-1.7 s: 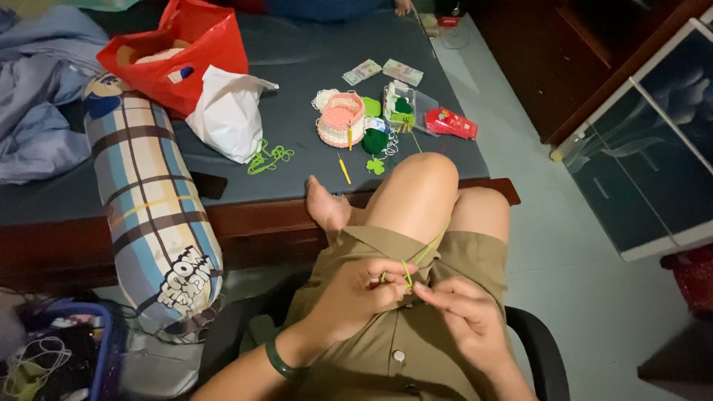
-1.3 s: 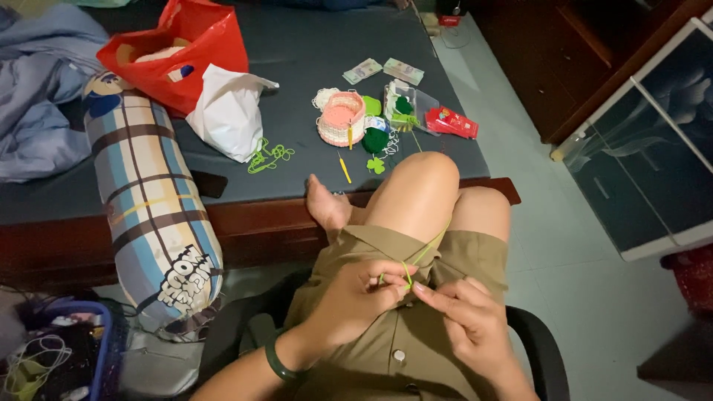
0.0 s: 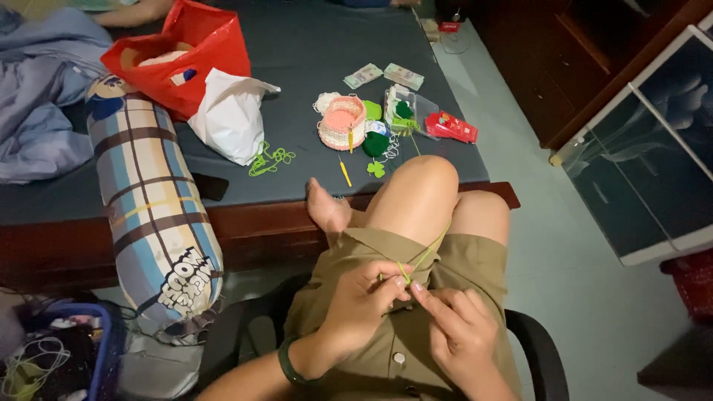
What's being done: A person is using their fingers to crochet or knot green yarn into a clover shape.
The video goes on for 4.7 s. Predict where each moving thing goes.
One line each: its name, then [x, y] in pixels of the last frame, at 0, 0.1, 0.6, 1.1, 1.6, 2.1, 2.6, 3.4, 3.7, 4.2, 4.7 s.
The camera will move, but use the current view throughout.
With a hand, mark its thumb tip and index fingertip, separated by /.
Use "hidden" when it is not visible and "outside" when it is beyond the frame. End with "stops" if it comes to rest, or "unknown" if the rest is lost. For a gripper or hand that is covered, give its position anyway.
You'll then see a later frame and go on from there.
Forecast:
left hand: [401, 281]/[411, 275] [400, 281]/[411, 274] [401, 283]/[412, 275] [407, 289]/[415, 278] [409, 286]/[421, 260] [390, 292]/[411, 257] [391, 284]/[415, 263] [403, 291]/[418, 268] [399, 293]/[392, 296] [402, 291]/[416, 266] [400, 290]/[413, 264]
right hand: [446, 305]/[416, 288] [443, 301]/[416, 288] [436, 304]/[417, 290] [440, 302]/[423, 289] [426, 295]/[425, 287] [431, 299]/[417, 283] [424, 303]/[409, 287] stops

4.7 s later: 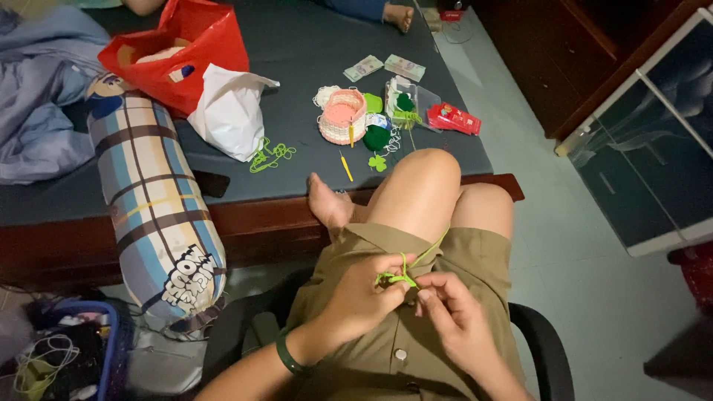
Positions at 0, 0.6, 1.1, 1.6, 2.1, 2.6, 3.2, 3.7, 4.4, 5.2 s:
left hand: [401, 285]/[415, 259] [399, 288]/[417, 263] [404, 285]/[415, 260] [403, 286]/[416, 258] [403, 288]/[417, 260] [403, 287]/[416, 256] [405, 285]/[416, 255] [402, 279]/[413, 256] [397, 278]/[416, 263] [391, 288]/[420, 276]
right hand: [424, 294]/[417, 287] [423, 295]/[411, 287] [425, 292]/[413, 288] [424, 293]/[412, 289] [424, 293]/[414, 281] [424, 293]/[413, 282] [425, 294]/[411, 275] [431, 292]/[417, 276] [432, 293]/[416, 280] [436, 305]/[413, 297]

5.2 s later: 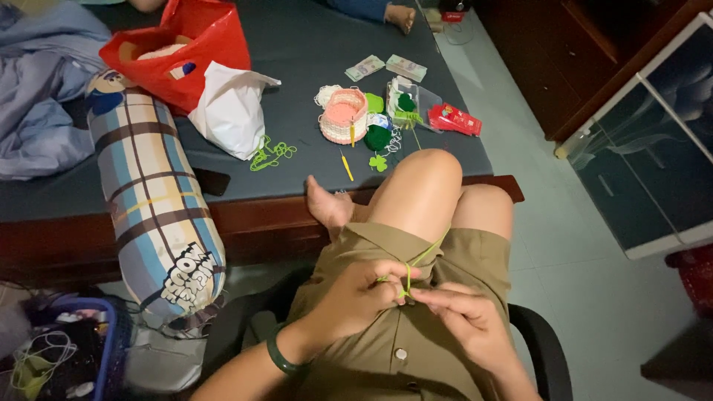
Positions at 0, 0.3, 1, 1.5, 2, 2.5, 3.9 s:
light green yarn crochet piece: [404, 293] [404, 295] [409, 287] [413, 282] [416, 278] [407, 284] [410, 284]
left hand: [393, 287]/[421, 276] [396, 288]/[413, 285] [399, 289]/[424, 276] [404, 289]/[425, 271] [412, 282]/[416, 258] [400, 289]/[419, 261] [402, 284]/[420, 269]
right hand: [437, 304]/[414, 296] [444, 308]/[413, 298] [451, 309]/[419, 290] [443, 304]/[420, 287] [431, 291]/[425, 281] [443, 300]/[419, 285] [431, 296]/[417, 282]

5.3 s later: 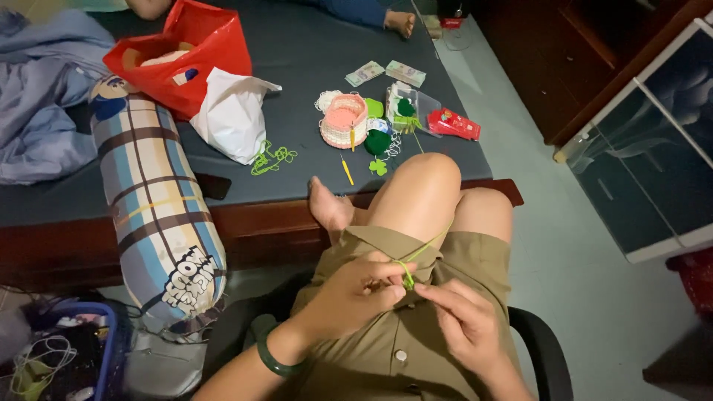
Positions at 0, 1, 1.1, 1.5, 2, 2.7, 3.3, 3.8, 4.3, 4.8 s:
light green yarn crochet piece: [409, 283] [408, 295] [408, 295] [402, 296] [400, 289] [398, 273] [401, 278] [396, 276] [400, 282] [396, 283]
left hand: [401, 288]/[398, 301] [401, 297]/[421, 274] [397, 296]/[416, 270] [399, 297]/[401, 293] [396, 291]/[408, 281] [404, 271]/[394, 290] [395, 285]/[397, 273] [390, 280]/[397, 248] [398, 289]/[380, 304] [393, 288]/[402, 246]
right hand: [440, 303]/[419, 288] [427, 300]/[416, 290] [429, 300]/[415, 291] [449, 306]/[415, 297] [453, 307]/[410, 291] [427, 295]/[409, 287] [415, 291]/[407, 284] [412, 292]/[404, 276] [418, 298]/[409, 285] [428, 297]/[408, 281]

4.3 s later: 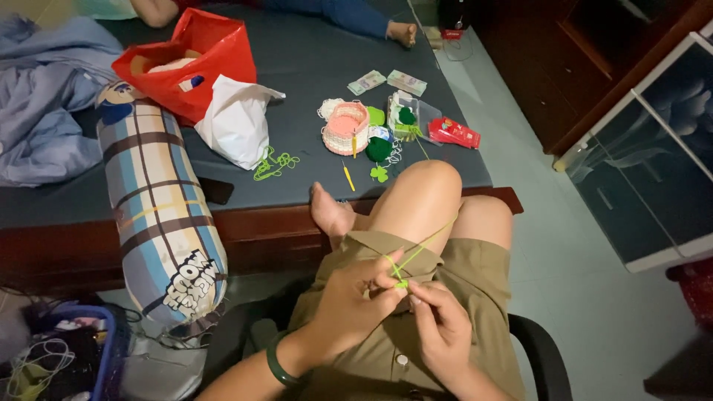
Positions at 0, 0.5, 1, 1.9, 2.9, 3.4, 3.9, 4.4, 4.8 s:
light green yarn crochet piece: [401, 284] [397, 285] [391, 286] [405, 295] [419, 288] [416, 290] [409, 295] stops
left hand: [399, 291]/[381, 305] [394, 290]/[403, 249] [383, 286]/[371, 299] [402, 302]/[425, 278] [414, 295]/[409, 307] [411, 297]/[403, 310] [408, 299]/[388, 311] [404, 303]/[423, 273] [404, 304]/[404, 312]
right hand: [418, 300]/[409, 288] [428, 300]/[409, 284] [434, 303]/[404, 286] [429, 302]/[411, 290] [437, 295]/[438, 287] [439, 296]/[436, 290] [449, 309]/[433, 297] [430, 306]/[425, 301] [433, 306]/[428, 298]

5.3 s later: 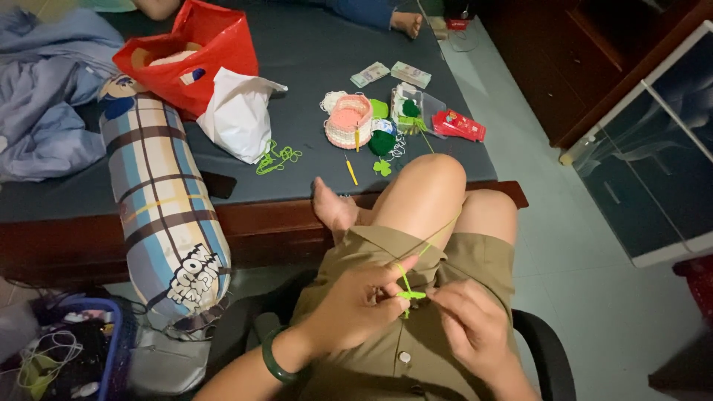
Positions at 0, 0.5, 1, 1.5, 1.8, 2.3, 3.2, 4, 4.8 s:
left hand: [403, 300]/[420, 257] [401, 299]/[388, 310] [399, 299]/[420, 268] [399, 295]/[380, 307] [398, 296]/[381, 306] [394, 295]/[374, 305] [392, 296]/[368, 305] [388, 296]/[377, 306] [404, 294]/[383, 308]

